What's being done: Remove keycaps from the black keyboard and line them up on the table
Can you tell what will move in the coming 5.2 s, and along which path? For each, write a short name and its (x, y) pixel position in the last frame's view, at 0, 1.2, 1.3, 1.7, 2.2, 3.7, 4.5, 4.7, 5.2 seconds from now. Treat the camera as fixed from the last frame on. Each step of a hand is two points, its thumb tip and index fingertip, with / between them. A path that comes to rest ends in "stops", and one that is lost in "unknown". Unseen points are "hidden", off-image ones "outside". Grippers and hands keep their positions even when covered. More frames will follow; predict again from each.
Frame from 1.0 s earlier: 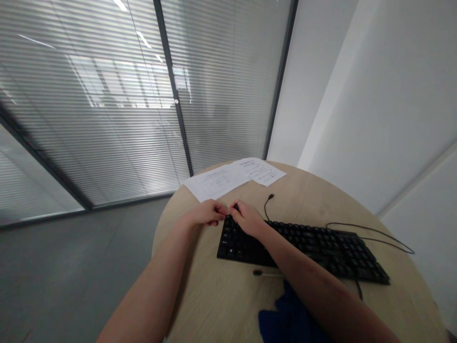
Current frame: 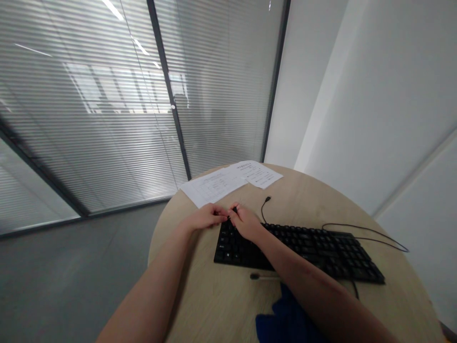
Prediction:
small screwdriver: (234, 211) (237, 206) (238, 207) (239, 205) hidden (321, 203) (315, 208) stops
black keycap: (226, 218) (225, 208) (223, 205) (219, 203) (224, 205) (232, 201) stops
left hand: (229, 219)/(224, 223) (225, 211)/(227, 209) (222, 207)/(224, 206) (218, 205)/(220, 202) (224, 207)/(226, 204) (231, 203)/(233, 200) stops
right hand: (228, 211)/(228, 214) (235, 203)/(236, 208) (236, 201)/(236, 207) (240, 198)/(238, 205) unknown

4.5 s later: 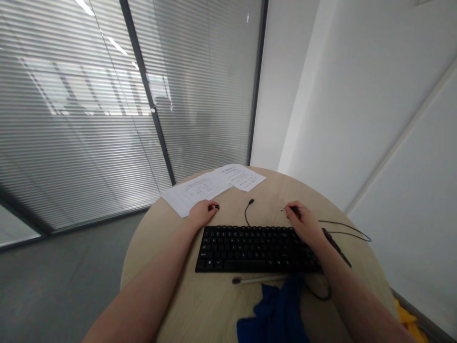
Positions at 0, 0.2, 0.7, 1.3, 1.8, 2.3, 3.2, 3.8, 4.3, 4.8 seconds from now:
small screwdriver: (293, 209) (293, 208) (292, 210) (290, 211) (286, 214) (280, 217) (280, 220) (294, 207) stops
black keycap: (216, 207) (217, 206) (217, 206) (217, 206) (216, 210) (217, 210) (222, 217) (218, 208) (218, 204) (218, 204)
left hand: (216, 209)/(218, 206) (216, 209)/(218, 206) (216, 209)/(218, 206) (215, 209)/(217, 205) (215, 213)/(217, 209) (216, 212)/(218, 209) (222, 221)/(222, 220) (217, 210)/(219, 207) (216, 204)/(216, 199) (208, 195)/(207, 187)
right hand: (286, 209)/(286, 211) (286, 208)/(286, 210) (284, 210)/(284, 212) (282, 210)/(282, 212) (279, 214)/(279, 216) (274, 217)/(273, 218) (273, 220)/(273, 222) (290, 207)/(287, 209) (286, 208)/(284, 211) (290, 206)/(286, 209)

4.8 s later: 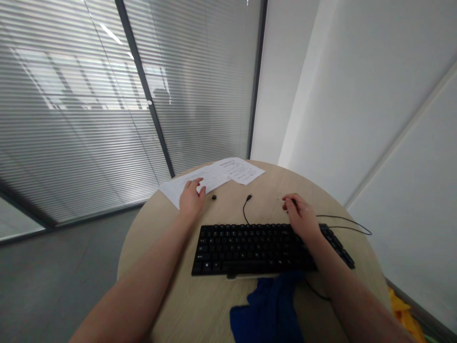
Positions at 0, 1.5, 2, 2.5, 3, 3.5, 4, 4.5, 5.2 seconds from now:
black keyboard: (272, 248) (272, 246) (270, 242) (278, 249) (281, 248) (281, 246) (283, 243) (283, 242) (275, 241)
small screwdriver: (289, 200) (267, 224) (267, 219) (266, 214) (267, 214) (266, 214) (265, 213) (266, 210) (267, 216)
left hand: (204, 188)/(203, 181) (229, 215)/(215, 226) (219, 195)/(215, 217) (234, 209)/(237, 207) (238, 218)/(238, 217) (219, 235)/(220, 243) (215, 305)/(220, 236) (215, 301)/(229, 240) (198, 271)/(221, 225)
right hand: (287, 199)/(283, 202) (260, 222)/(258, 219) (259, 217)/(264, 224) (258, 210)/(267, 220) (258, 210)/(267, 221) (258, 210)/(267, 221) (257, 210)/(266, 220) (258, 206)/(266, 216) (258, 213)/(266, 223)

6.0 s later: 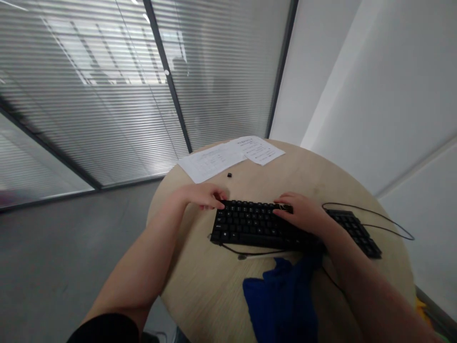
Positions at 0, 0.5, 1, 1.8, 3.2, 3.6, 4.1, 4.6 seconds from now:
black keyboard: (289, 226) (288, 225) (292, 223) (291, 231) (293, 225) (292, 228) (296, 241) (295, 238)
small screwdriver: (284, 207) hidden hidden hidden (287, 198) stops
left hand: (225, 207)/(225, 205) (235, 197)/(226, 204) (235, 191)/(230, 197) (232, 198)/(225, 203) (229, 199)/(222, 201) (230, 199)/(223, 200) (236, 200)/(226, 200) (237, 197)/(225, 200)
right hand: (274, 211)/(274, 205) (259, 243)/(248, 213) (260, 233)/(251, 210) (254, 245)/(246, 216) (279, 195)/(275, 196) (282, 195)/(278, 196) (282, 198)/(279, 197) (283, 199)/(280, 193)

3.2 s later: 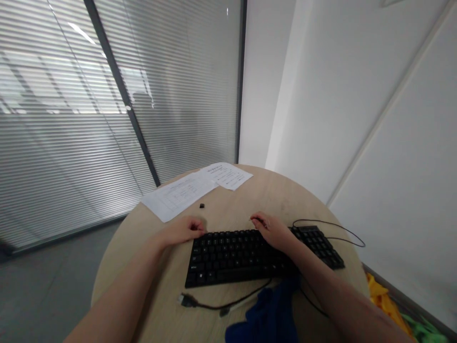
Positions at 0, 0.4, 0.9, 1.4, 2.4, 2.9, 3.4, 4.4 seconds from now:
black keyboard: (267, 252) (267, 253) (271, 258) (276, 259) stops
small screwdriver: (261, 222) (262, 221) (263, 223) (262, 220) (219, 226) (215, 230) stops
left hand: (205, 235)/(197, 239) (206, 236)/(198, 238) (213, 235)/(202, 238) (213, 231)/(201, 237) (208, 242)/(208, 242) stops
right hand: (254, 221)/(251, 222) (256, 221)/(253, 222) (256, 223)/(254, 222) (258, 224)/(255, 218) (220, 212)/(221, 222) (218, 217)/(219, 226) (216, 224)/(217, 232) (211, 232)/(213, 235)

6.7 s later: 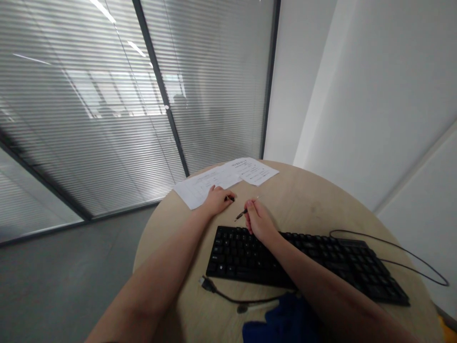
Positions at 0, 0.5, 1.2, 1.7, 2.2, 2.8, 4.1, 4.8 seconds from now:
small screwdriver: (243, 212) (244, 213) (243, 213) (243, 213) (243, 213) (243, 213) (245, 217) (242, 224)
left hand: (231, 201)/(235, 198) (230, 201)/(234, 193) (227, 201)/(230, 192) (234, 199)/(237, 192) (227, 201)/(231, 191) (230, 201)/(234, 191) (238, 220)/(233, 227) (234, 232)/(238, 232)
right hand: (246, 201)/(245, 210) (246, 201)/(246, 211) (246, 202)/(246, 210) (246, 202)/(245, 210) (246, 202)/(246, 210) (246, 203)/(245, 210) (245, 205)/(245, 214) (239, 216)/(242, 225)

